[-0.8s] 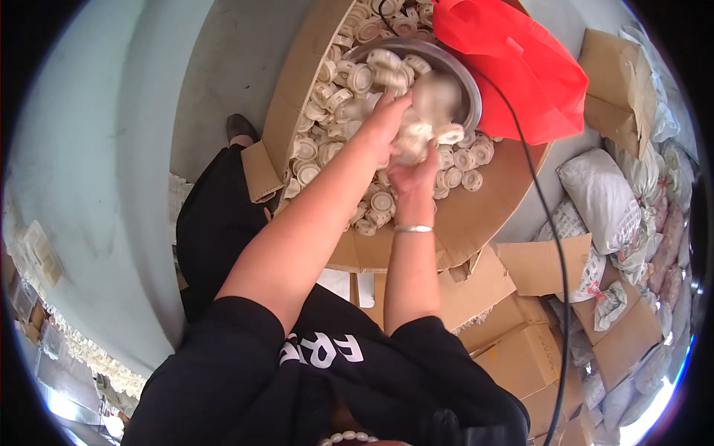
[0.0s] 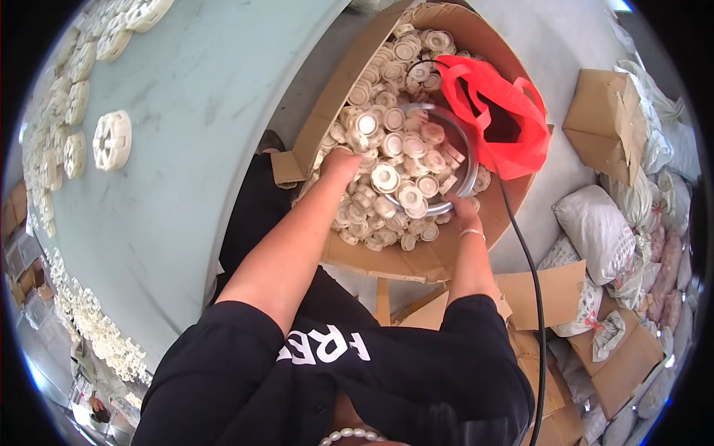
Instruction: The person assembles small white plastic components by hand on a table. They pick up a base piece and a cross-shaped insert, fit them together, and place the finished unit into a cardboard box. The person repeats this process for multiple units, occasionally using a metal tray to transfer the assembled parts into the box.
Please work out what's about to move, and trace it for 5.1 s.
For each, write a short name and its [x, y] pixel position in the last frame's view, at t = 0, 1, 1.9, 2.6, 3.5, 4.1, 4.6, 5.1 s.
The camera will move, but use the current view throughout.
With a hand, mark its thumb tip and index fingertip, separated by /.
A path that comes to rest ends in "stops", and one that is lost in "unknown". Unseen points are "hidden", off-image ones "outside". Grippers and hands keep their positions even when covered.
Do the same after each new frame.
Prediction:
round metal bowl: [422, 159] [342, 271] [53, 189] [83, 200] [82, 324] hidden [432, 250] [444, 133]
first batch of cream plastic discs: [408, 159] [345, 259] [48, 221] [75, 218] [79, 284] [85, 316] stops
pile of small white plastic inserts: [98, 326] [98, 326] [106, 349] [125, 371] stops
left hand: [360, 156]/[353, 161] [245, 287]/[237, 247] [120, 277]/[101, 266] [62, 217]/[54, 212] [63, 339]/[60, 313] [50, 349]/[47, 334] [266, 396]/[275, 382] [360, 216]/[348, 208]
right hand: [444, 196]/[444, 196] [393, 316]/[387, 289] [84, 195]/[90, 193] [104, 217]/[106, 186] [73, 275]/[56, 293] [53, 229]/[38, 207] [484, 280]/[492, 260] [463, 175]/[478, 153]

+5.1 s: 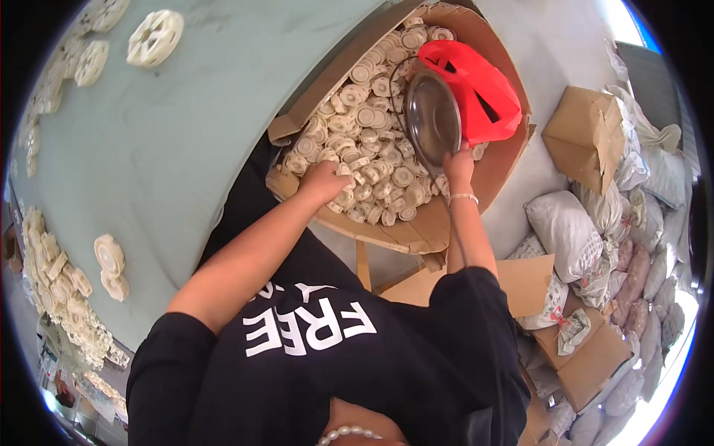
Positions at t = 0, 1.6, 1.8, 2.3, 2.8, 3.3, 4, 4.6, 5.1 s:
round metal bowl: [433, 120] [372, 147] [374, 141] [377, 166] [347, 225] [81, 173] [36, 313] hidden hidden
second batch of cream plastic discs: hidden [366, 145] [370, 138] [371, 159] [358, 196] [107, 128] [79, 283] [65, 279] [65, 279]
left hand: [351, 183]/[337, 176] [362, 201]/[353, 202] [352, 191]/[342, 186] [304, 133]/[313, 134] [192, 203]/[240, 171] [66, 342]/[47, 313] [42, 331]/[36, 308] [39, 332]/[40, 324] [126, 337]/[107, 335]
right hand: [446, 161]/[462, 143] [374, 176]/[371, 173] [370, 173]/[368, 168] [376, 216]/[380, 197] [396, 284]/[382, 264] [154, 232]/[144, 174] unknown

